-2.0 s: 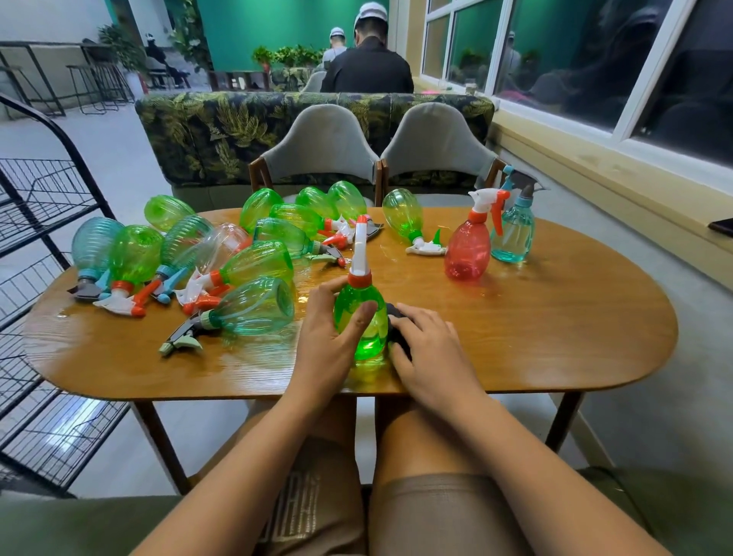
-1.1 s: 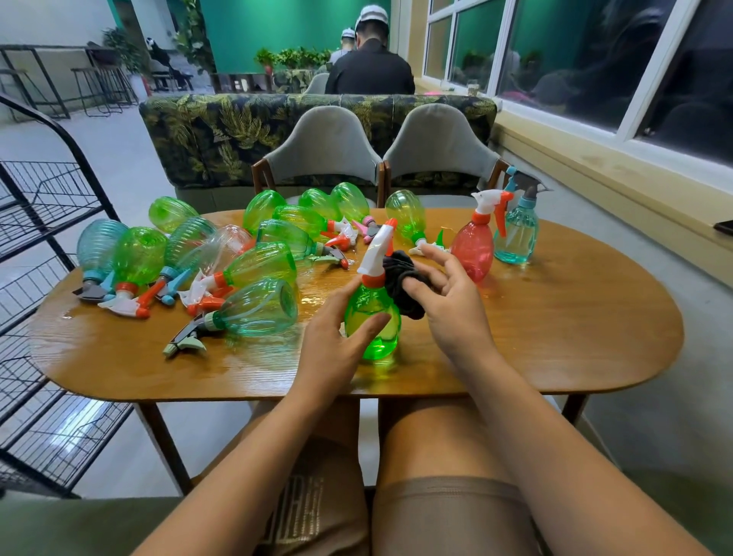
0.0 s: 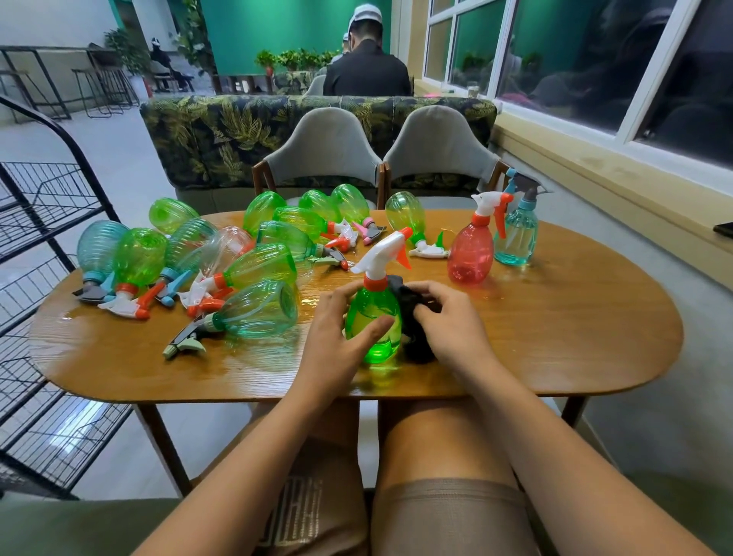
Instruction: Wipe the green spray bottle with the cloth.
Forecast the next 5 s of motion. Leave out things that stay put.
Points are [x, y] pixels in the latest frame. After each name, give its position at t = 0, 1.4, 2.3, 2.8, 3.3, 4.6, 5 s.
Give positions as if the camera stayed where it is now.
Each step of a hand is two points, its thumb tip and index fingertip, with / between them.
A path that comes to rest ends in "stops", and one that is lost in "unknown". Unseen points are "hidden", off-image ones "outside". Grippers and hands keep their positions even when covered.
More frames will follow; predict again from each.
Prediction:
black cloth: [412, 319] [417, 328] [418, 313] [415, 335] [414, 297] [421, 307] [422, 326]
right hand: [417, 309]/[400, 288] [413, 339]/[411, 328] [412, 309]/[406, 281] [416, 340]/[405, 320] [417, 296]/[395, 268] [424, 296]/[399, 270] [426, 330]/[405, 303]

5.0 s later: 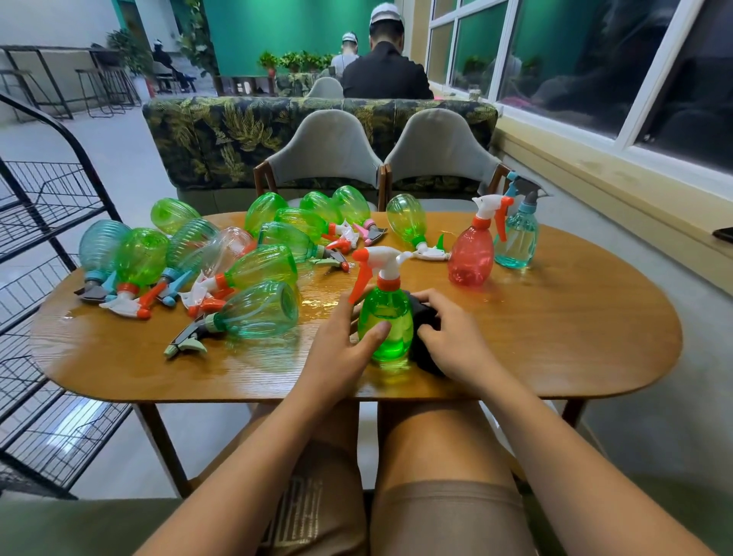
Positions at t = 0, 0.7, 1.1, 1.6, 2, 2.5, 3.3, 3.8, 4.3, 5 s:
green spray bottle with white and orange trigger head: [386, 315] [386, 317] [388, 316] [387, 319] [389, 318] [390, 317] [384, 313] [396, 278] [412, 264] [410, 276]
black cloth: [423, 328] [425, 317] [424, 307] [424, 335] [431, 317] [427, 317] [425, 334] [430, 348] [427, 343] [433, 348]
left hand: [386, 322]/[373, 284] [401, 339]/[379, 282] [396, 342]/[377, 293] [404, 338]/[379, 289] [396, 339]/[377, 286] [401, 343]/[382, 288] [404, 339]/[379, 292] [417, 305]/[388, 268] [436, 285]/[400, 250] [431, 302]/[397, 267]
right hand: [427, 332]/[405, 305] [425, 303]/[401, 286] [426, 304]/[404, 279] [425, 331]/[400, 315] [430, 305]/[405, 285] [427, 313]/[404, 289] [428, 328]/[418, 306] [427, 326]/[424, 310] [425, 331]/[424, 312] [428, 323]/[430, 312]

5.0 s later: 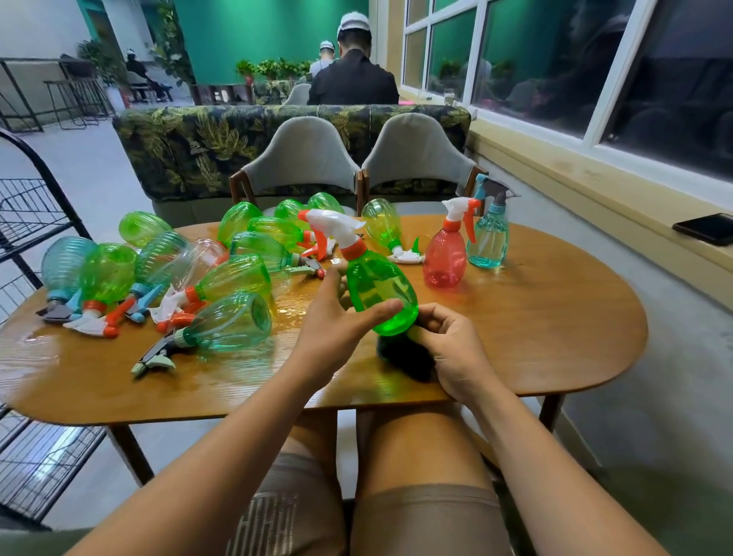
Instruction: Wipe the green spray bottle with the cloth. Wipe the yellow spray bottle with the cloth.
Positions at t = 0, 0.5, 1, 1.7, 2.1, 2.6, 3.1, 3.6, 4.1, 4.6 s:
green spray bottle with white and orange trigger head: [376, 282] [390, 255] [427, 264] [455, 264] stops
black cloth: [407, 352] [403, 337] [408, 336] [409, 335] [407, 335] [408, 335] [409, 335] [407, 334] [391, 334] [389, 336]
yellow spray bottle with white and green trigger head: [385, 227] [385, 227] [385, 227] [385, 227] [385, 227] [390, 225] [387, 230] [376, 258] [358, 294] [357, 298]
left hand: [399, 307]/[366, 272] [415, 271]/[380, 240] [446, 280]/[420, 250] [436, 242]/[423, 247] [402, 265]/[399, 241] [409, 268]/[400, 250] [378, 273]/[398, 259] [378, 304]/[392, 287] [348, 358]/[367, 337] [370, 289]/[365, 266]
right hand: [400, 327]/[402, 316] [404, 330]/[408, 321] [411, 325]/[413, 315] [414, 324]/[416, 314] [412, 325]/[414, 314] [413, 325]/[414, 313] [412, 325]/[414, 314] [414, 327]/[413, 315] [393, 342]/[388, 323] [393, 342]/[386, 325]

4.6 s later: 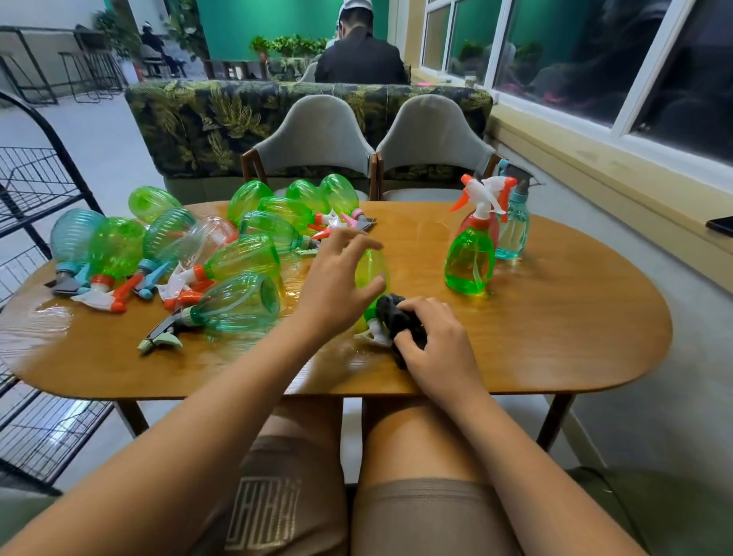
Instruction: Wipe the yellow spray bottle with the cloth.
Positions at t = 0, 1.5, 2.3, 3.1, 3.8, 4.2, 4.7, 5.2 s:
black cloth: [400, 324] [424, 318] [415, 302] [424, 298] [423, 298] [436, 305] [421, 302] [392, 295]
yellow spray bottle with white and green trigger head: [370, 284] [374, 292] [373, 291] [359, 294] [359, 288] [352, 290] [351, 286] [343, 284]
left hand: [382, 275]/[378, 251] [389, 270]/[381, 255] [387, 272]/[379, 255] [362, 272]/[351, 252] [354, 265]/[333, 250] [361, 268]/[323, 250] [361, 272]/[335, 239] [360, 273]/[334, 241]
right hand: [404, 331]/[397, 313] [439, 335]/[431, 323] [435, 318]/[417, 302] [444, 300]/[428, 285] [397, 318]/[405, 305] [374, 355]/[382, 322] [421, 319]/[421, 283] [398, 312]/[395, 288]

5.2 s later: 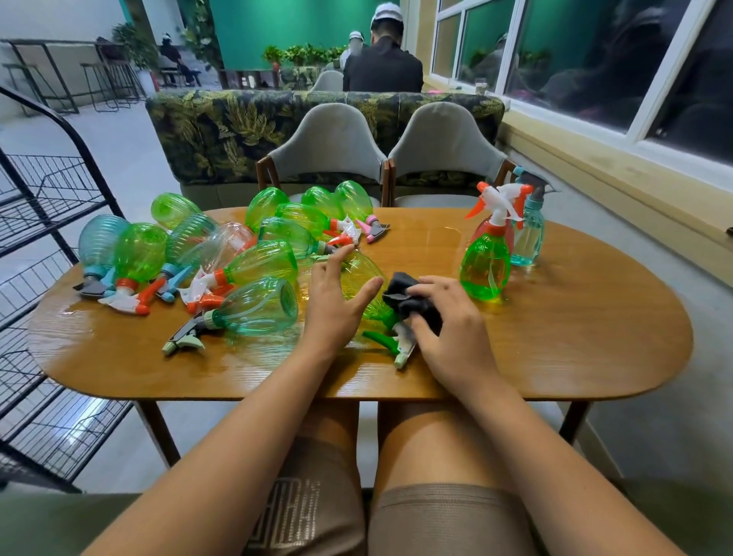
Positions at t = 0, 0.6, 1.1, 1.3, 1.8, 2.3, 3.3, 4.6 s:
black cloth: [410, 300] [398, 324] [397, 327] [402, 322] [400, 329] [372, 348] [406, 310] [420, 314]
left hand: [377, 278]/[352, 246] [378, 278]/[351, 247] [377, 279]/[352, 248] [377, 279]/[352, 248] [377, 278]/[352, 247] [377, 279]/[351, 250] [377, 280]/[353, 249] [349, 301]/[391, 263]
right hand: [415, 317]/[413, 293] [404, 362]/[386, 336] [413, 359]/[391, 338] [424, 343]/[404, 317] [422, 360]/[408, 325] [397, 366]/[375, 342] [422, 314]/[398, 301] [439, 331]/[420, 306]

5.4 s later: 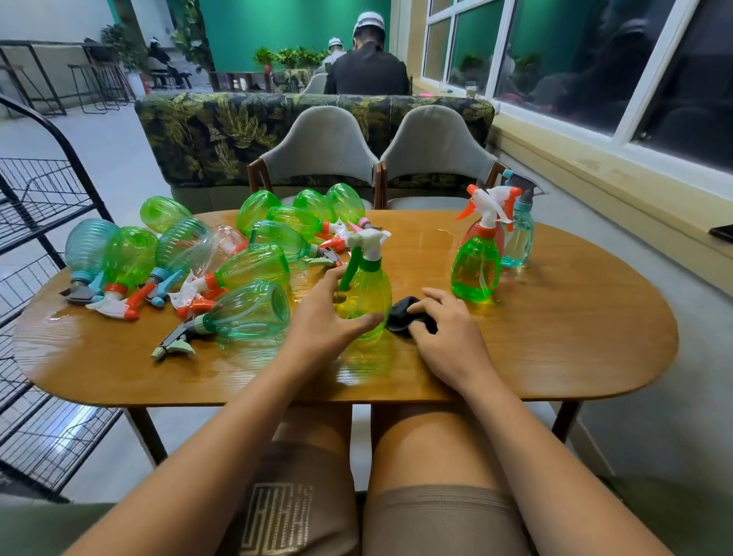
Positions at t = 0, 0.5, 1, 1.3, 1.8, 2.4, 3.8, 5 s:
black cloth: [408, 316] [409, 313] [394, 268] [397, 296] [400, 320] [398, 274] [401, 281] [411, 325]
right hand: [418, 325]/[409, 315] [429, 321]/[413, 306] [396, 269]/[393, 239] [406, 309]/[394, 291] [404, 322]/[389, 312] [392, 276]/[393, 243] [393, 277]/[399, 253] [411, 319]/[395, 306]

